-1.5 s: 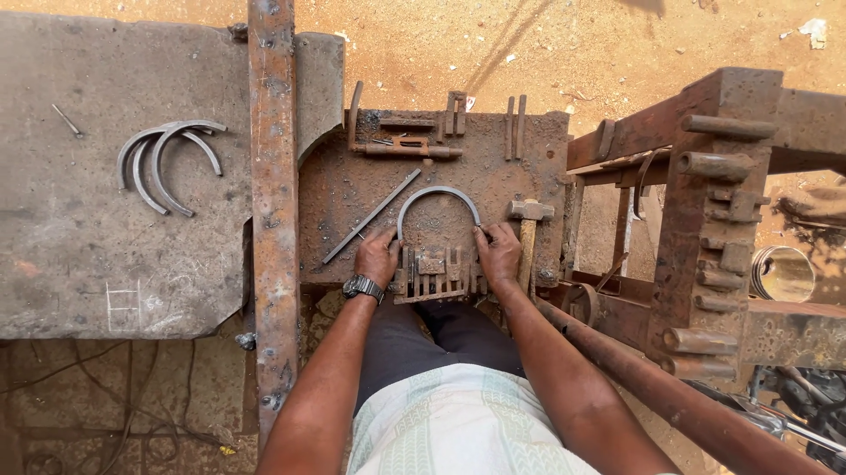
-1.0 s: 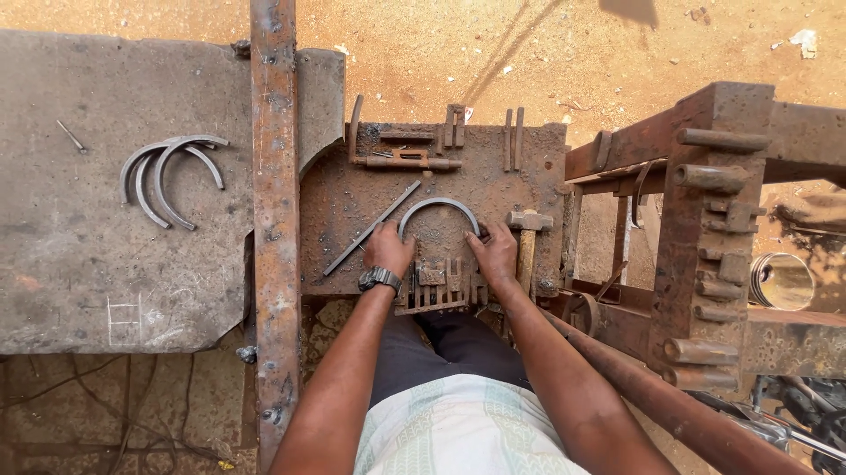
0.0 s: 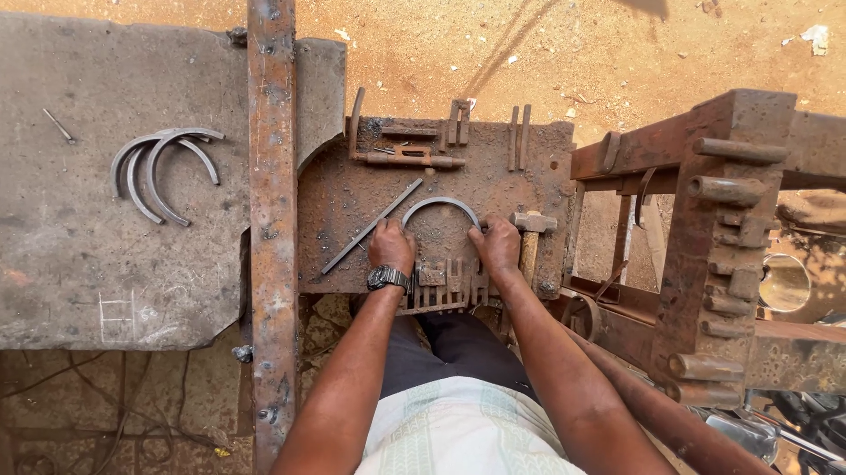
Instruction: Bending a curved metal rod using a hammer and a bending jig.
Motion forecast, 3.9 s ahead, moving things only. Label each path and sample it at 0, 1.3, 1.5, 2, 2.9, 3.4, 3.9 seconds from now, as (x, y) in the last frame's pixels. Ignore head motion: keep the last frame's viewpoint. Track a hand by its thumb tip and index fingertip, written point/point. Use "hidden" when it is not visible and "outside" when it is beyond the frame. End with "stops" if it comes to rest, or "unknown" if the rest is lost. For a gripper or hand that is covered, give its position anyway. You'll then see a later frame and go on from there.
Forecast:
curved metal rod: (440, 199) (438, 197) (439, 200) (457, 231) (677, 214) (693, 234) (697, 238)
hammer with wooden handle: (530, 247) (530, 247) (530, 247) (530, 247) (544, 278) (615, 415) hidden
left hand: (406, 233)/(400, 226) (391, 261)/(381, 233) (394, 264)/(381, 234) (432, 236)/(408, 194) (633, 236)/(614, 233) (666, 229)/(661, 221) (676, 227)/(663, 219)
right hand: (473, 229)/(482, 226) (477, 240)/(489, 231) (479, 241)/(490, 235) (493, 255)/(487, 255) (533, 318)/(568, 312) (557, 449)/(620, 444) unknown

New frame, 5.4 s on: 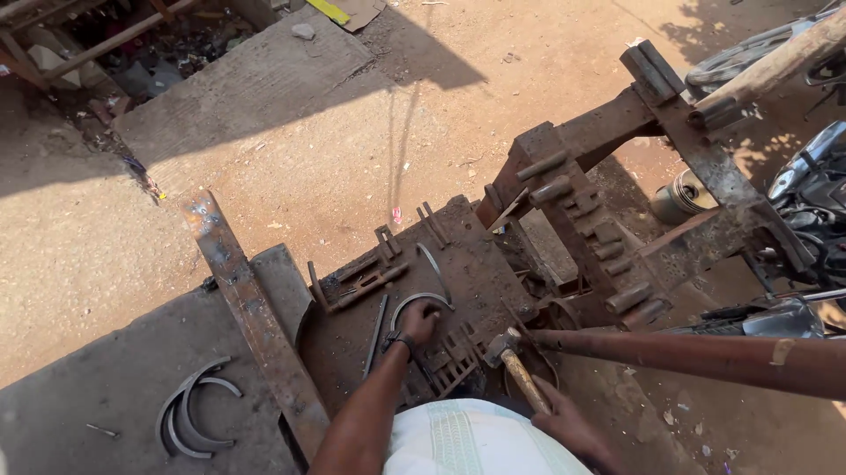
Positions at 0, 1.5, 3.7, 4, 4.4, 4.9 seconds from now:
curved metal rod: (435, 267) (436, 240) (469, 268) (471, 264) stops
hammer with wooden handle: (517, 368) hidden hidden (596, 420) (563, 309) (507, 263)
left hand: (441, 315)/(437, 301) (453, 268)/(450, 274) (459, 318)/(459, 316) (452, 317)/(453, 315) stops

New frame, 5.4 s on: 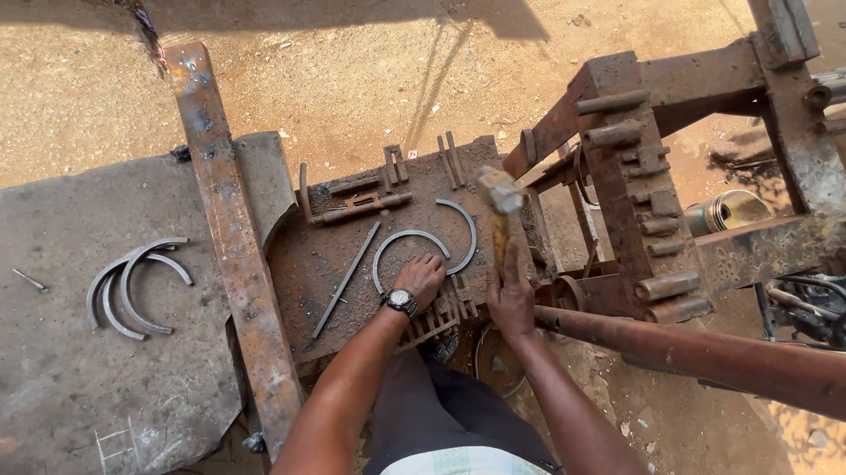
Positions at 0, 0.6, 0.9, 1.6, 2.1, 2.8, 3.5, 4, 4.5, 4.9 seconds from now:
curved metal rod: (472, 227) (436, 210) (435, 208) (433, 207) (437, 205) (433, 204) (434, 205) (447, 192) (437, 196) (443, 203)
hammer with wooden handle: (501, 224) (495, 256) (489, 258) (491, 264) (492, 264) (492, 264) (491, 264) (492, 265) (491, 263) (527, 214)
left hand: (433, 277)/(436, 274) (443, 245)/(443, 241) (442, 240)/(441, 236) (439, 234)/(438, 234) (442, 233)/(440, 232) (440, 233)/(438, 231) (442, 232)/(439, 231) (429, 237)/(431, 234) (406, 222)/(395, 218) (408, 217)/(401, 214)
right hand: (499, 265)/(532, 249) (490, 313)/(509, 275) (488, 314)/(509, 276) (490, 320)/(510, 282) (490, 320)/(511, 284) (491, 318)/(510, 282) (490, 319)/(508, 282) (490, 318)/(510, 282) (488, 313)/(511, 284) (502, 275)/(530, 244)

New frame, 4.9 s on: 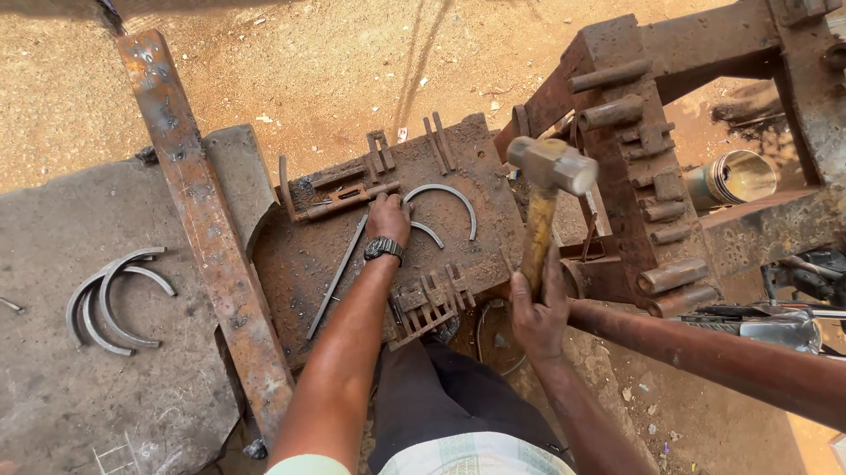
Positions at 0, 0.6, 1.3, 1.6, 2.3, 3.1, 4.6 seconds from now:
curved metal rod: (447, 189) (451, 182) (475, 221) (491, 219) (481, 214) (482, 214) (451, 178)
hammer with wooden handle: (542, 207) (529, 217) (507, 257) (512, 261) (513, 261) (515, 261) (538, 197)
left hand: (410, 205)/(401, 203) (402, 196)/(400, 191) (488, 243)/(488, 245) (497, 256)/(491, 246) (491, 249)/(484, 244) (488, 247)/(483, 245) (403, 205)/(400, 207)
right hand: (515, 276)/(545, 241) (513, 272)/(539, 246) (505, 312)/(526, 277) (508, 317)/(529, 281) (513, 319)/(533, 282) (516, 318)/(536, 282) (515, 260)/(545, 231)

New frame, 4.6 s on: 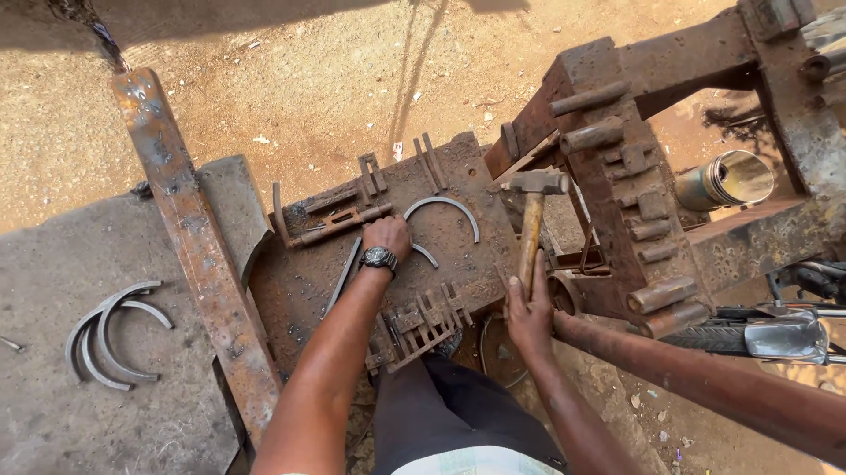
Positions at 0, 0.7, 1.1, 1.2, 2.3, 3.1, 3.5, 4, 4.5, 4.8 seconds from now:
curved metal rod: (447, 201) (446, 201) (455, 232) (469, 238) (466, 242) (467, 241) (475, 239) (452, 237) (455, 244) (458, 243)
hammer with wooden handle: (533, 218) (505, 262) (498, 290) (500, 291) (506, 295) (503, 295) (511, 294) (496, 306) (544, 281) (479, 253)
left hand: (401, 228)/(398, 230) (406, 225)/(397, 228) (457, 258)/(456, 253) (478, 270)/(478, 264) (471, 279)/(469, 273) (473, 276)/(471, 273) (435, 254)/(436, 266) (433, 280)/(426, 275) (420, 299)/(424, 291) (421, 301)/(425, 292)
right hand: (513, 281)/(541, 252) (502, 317)/(522, 291) (500, 349)/(517, 316) (502, 348)/(520, 314) (509, 350)/(523, 317) (506, 350)/(520, 317) (513, 348)/(532, 318) (502, 368)/(519, 340) (522, 333)/(550, 298) (487, 301)/(500, 275)

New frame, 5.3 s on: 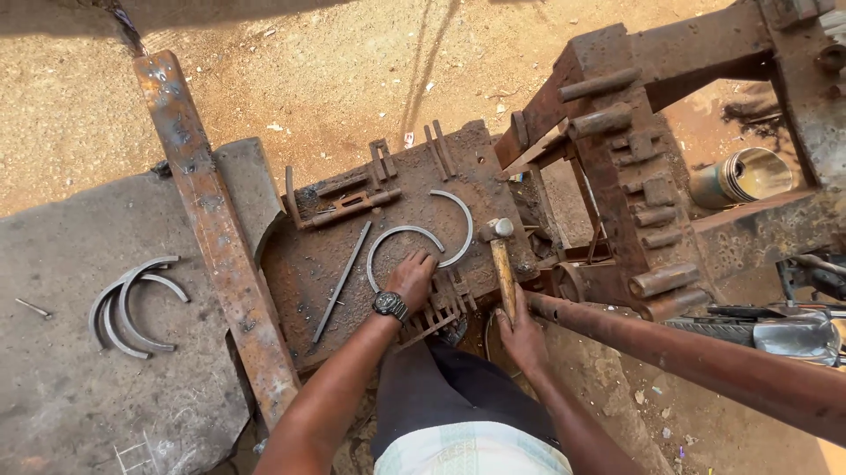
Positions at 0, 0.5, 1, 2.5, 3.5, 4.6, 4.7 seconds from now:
curved metal rod: (469, 220) (438, 204) (435, 204) (471, 230) (445, 207) (430, 202) (432, 206)
hammer with wooden handle: (501, 260) (498, 260) (500, 262) (650, 304) (503, 255) stops
left hand: (426, 266)/(431, 262) (443, 240)/(441, 231) (440, 237)/(438, 228) (419, 273)/(423, 267) (451, 245)/(449, 236) (452, 258)/(448, 257) (451, 259)/(448, 258)
right hand: (500, 311)/(524, 281) (499, 314)/(518, 283) (501, 315)/(521, 283) (564, 316)/(587, 290) (503, 308)/(523, 280) (501, 311)/(517, 286) (502, 313)/(517, 290)

